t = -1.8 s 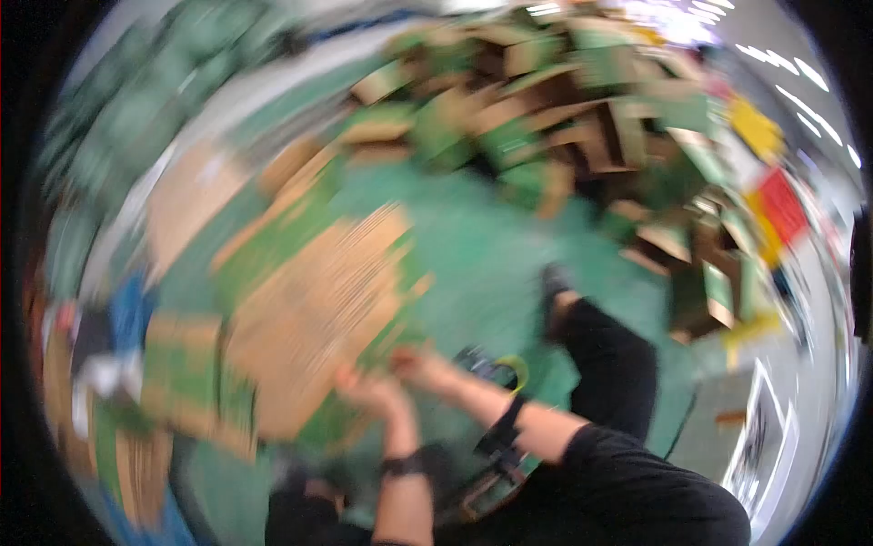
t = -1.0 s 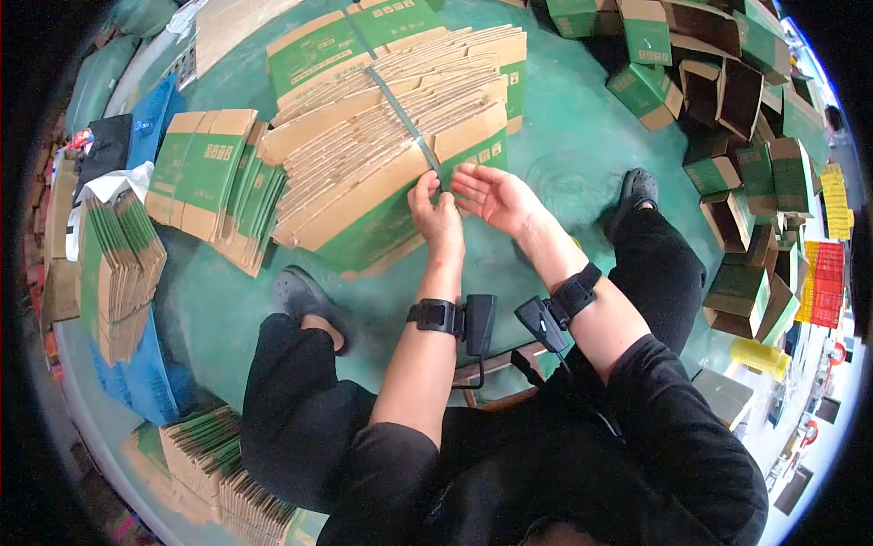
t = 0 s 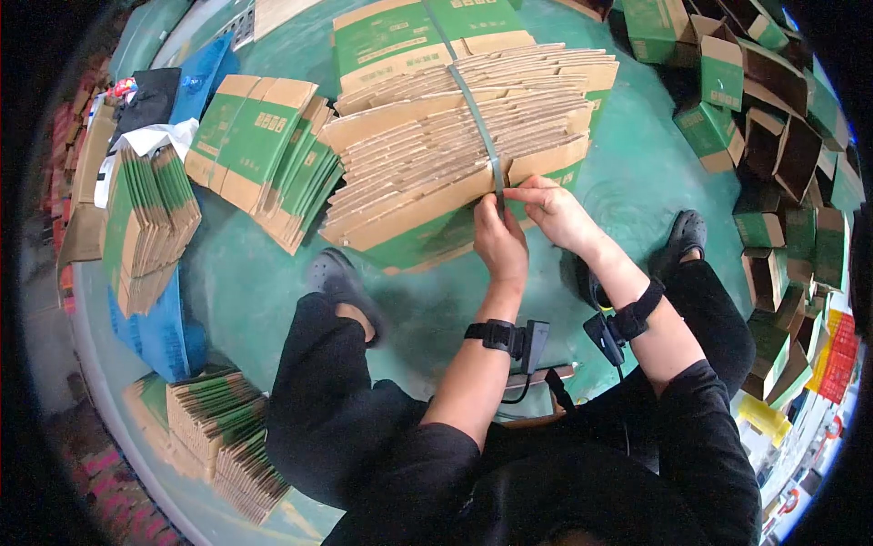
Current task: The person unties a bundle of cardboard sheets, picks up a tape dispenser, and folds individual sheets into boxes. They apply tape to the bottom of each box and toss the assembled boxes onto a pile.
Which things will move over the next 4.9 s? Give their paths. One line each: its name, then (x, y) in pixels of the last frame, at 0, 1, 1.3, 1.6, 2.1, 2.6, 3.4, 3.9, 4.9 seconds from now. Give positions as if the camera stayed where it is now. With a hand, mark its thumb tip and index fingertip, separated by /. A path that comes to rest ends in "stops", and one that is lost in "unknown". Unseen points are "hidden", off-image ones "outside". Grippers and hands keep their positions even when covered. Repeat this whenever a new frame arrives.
green plastic strap: (488, 147) (473, 133) (474, 123) (474, 121) (465, 114) (501, 220) (495, 265) (759, 343) hidden
left hand: (509, 208)/(494, 196) (498, 202)/(495, 198) (496, 192)/(498, 190) (489, 186)/(492, 192) (479, 178)/(485, 184) (493, 206)/(494, 218) (442, 216)/(450, 220) (439, 208)/(453, 207) unknown
right hand: (531, 211)/(507, 194) (509, 210)/(504, 190) (510, 196)/(505, 187) (508, 180)/(509, 177) (467, 167)/(493, 178) (498, 227)/(491, 214) (482, 256)/(486, 264) (815, 408)/(804, 412) unknown

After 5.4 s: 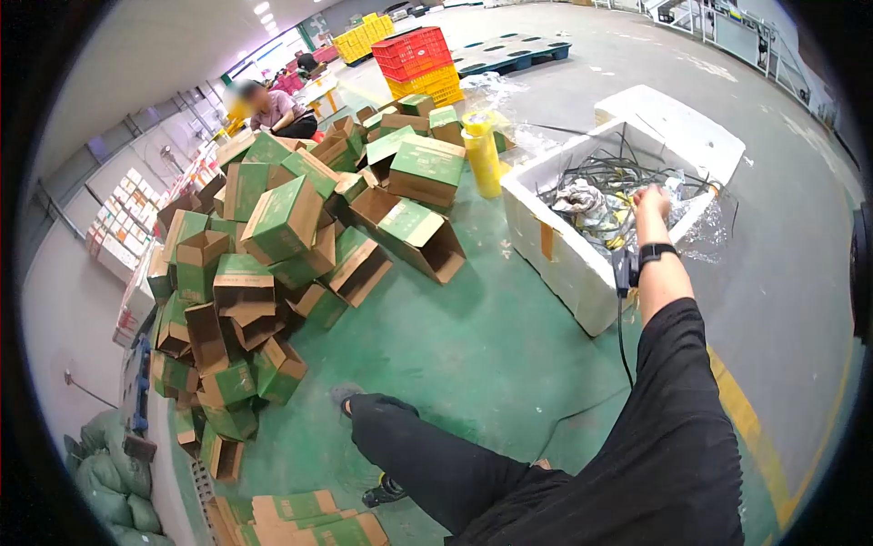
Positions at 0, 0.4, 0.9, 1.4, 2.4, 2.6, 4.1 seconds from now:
black tape dispenser with yellow tape: (385, 490) (385, 490) (385, 490) (385, 490) (385, 490) (382, 493) (247, 511)

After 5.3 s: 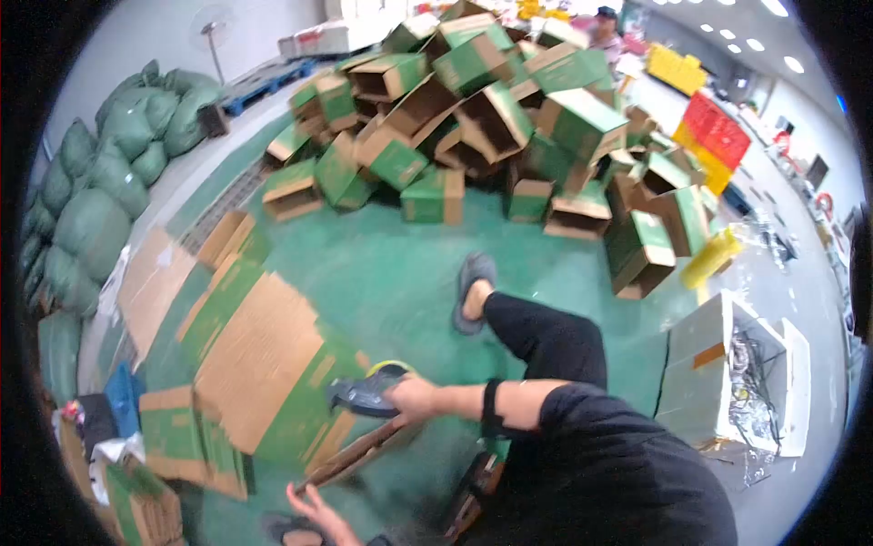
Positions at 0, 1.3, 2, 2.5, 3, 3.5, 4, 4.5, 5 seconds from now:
black tape dispenser with yellow tape: (371, 392) (354, 451) (360, 448) (295, 435) (311, 474) (438, 415) (455, 424) (510, 246) (424, 321)
green and brown cardboard box: (357, 452) (385, 473) (380, 446) (384, 442) (383, 456) (382, 442) (376, 446) (440, 6) (409, 36)
left hand: (309, 488)/(290, 484) (366, 493)/(340, 484) (344, 453)/(323, 453) (391, 479)/(364, 457) (378, 480)/(373, 464) (388, 475)/(366, 459) (326, 429)/(325, 443) (319, 142)/(278, 108) (300, 436)/(270, 417)
right hand: (393, 429)/(393, 406) (382, 456)/(371, 442) (352, 452)/(340, 445) (309, 452)/(280, 435) (278, 486)/(281, 472) (445, 424)/(429, 416) (424, 425)/(435, 418) (536, 237)/(531, 225) (452, 311)/(428, 317)

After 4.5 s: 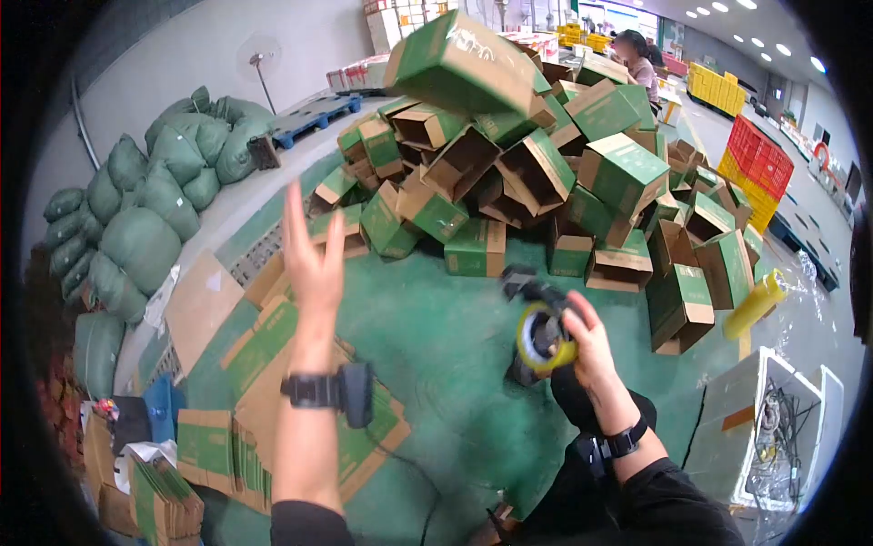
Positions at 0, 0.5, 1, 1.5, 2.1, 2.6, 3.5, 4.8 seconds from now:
black tape dispenser with yellow tape: (540, 322) (444, 388) (391, 456) (374, 420) (340, 471) (378, 458) (355, 449) (436, 470)
green and brown cardboard box: (461, 66) (432, 101) hidden hidden hidden hidden hidden hidden
green and brown cardboard box: (348, 430) (337, 432) (378, 493) (372, 481) (392, 513) (390, 503) (404, 484) (406, 487)
left hand: (338, 240)/(294, 206) (327, 471)/(301, 452) (356, 511)/(350, 506) (313, 506)/(298, 501) (401, 502)/(366, 488) (367, 518)/(354, 513) (390, 521)/(366, 497) (343, 474)/(328, 481)
right hand: (562, 323)/(561, 305) (474, 387)/(452, 389) (420, 493)/(415, 462) (402, 457)/(401, 436) (367, 477)/(361, 471) (396, 483)/(384, 468) (375, 476)/(358, 464) (463, 467)/(447, 461)

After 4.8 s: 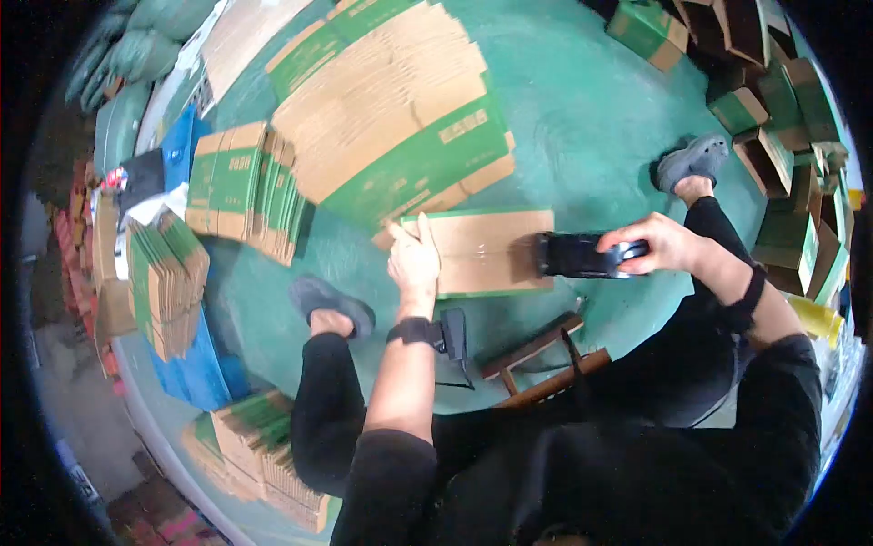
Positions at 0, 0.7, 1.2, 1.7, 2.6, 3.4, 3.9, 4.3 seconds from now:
black tape dispenser with yellow tape: (587, 255) (652, 253) (754, 166) (646, 116) (521, 161) (497, 134) (500, 179) (508, 220)
green and brown cardboard box: (480, 253) (572, 170) hidden hidden hidden hidden hidden hidden
green and brown cardboard box: (406, 150) (406, 150) (425, 122) (492, 230) (478, 256) (480, 265) (485, 255) (478, 248)
left hand: (426, 218)/(395, 225) (480, 74)/(473, 95) (413, 135)/(367, 94) (441, 261)/(445, 249) (405, 289)/(382, 265) (521, 281)/(470, 248) (430, 237)/(404, 231) (462, 265)/(437, 237)
right hand: (628, 268)/(608, 248) (646, 210)/(639, 208) (793, 193)/(768, 165) (624, 199)/(635, 175) (540, 218)/(549, 197) (498, 197)/(503, 176) (513, 239)/(497, 209) (486, 239)/(473, 218)

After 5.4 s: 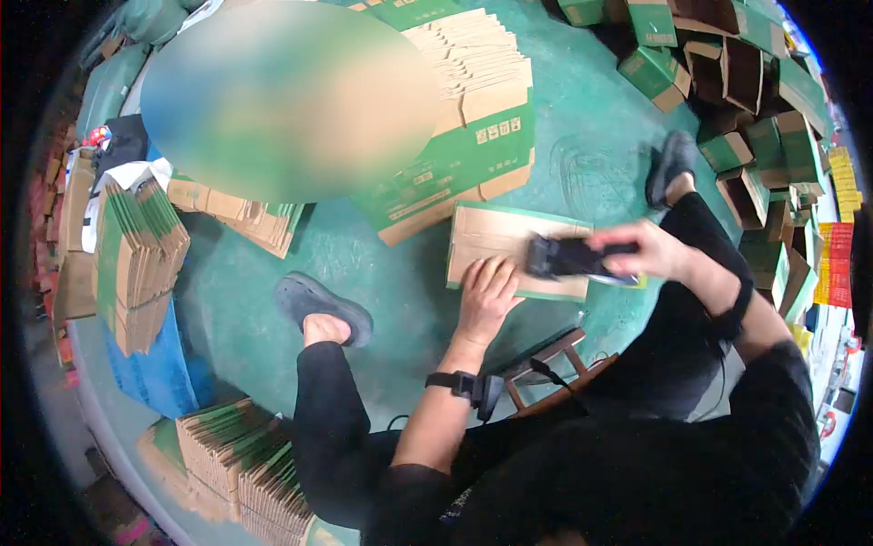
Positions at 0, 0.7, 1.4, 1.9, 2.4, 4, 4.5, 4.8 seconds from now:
black tape dispenser with yellow tape: (581, 259) (613, 277) (786, 212) (714, 172) (703, 178) hidden hidden (640, 260)
green and brown cardboard box: (518, 253) (579, 245) hidden (813, 156) stops
green and brown cardboard box: (457, 164) (457, 164) (457, 164) (466, 116) (544, 261) hidden hidden (527, 291)
left hand: (518, 300)/(516, 273) (493, 208)/(448, 190) (610, 36)/outside (448, 162)/(442, 107) (533, 271)/(537, 254) unknown
right hand: (609, 274)/(593, 253) (590, 255)/(583, 256) (808, 234)/(791, 200) (726, 190)/(707, 174) (681, 240)/(688, 230) unknown

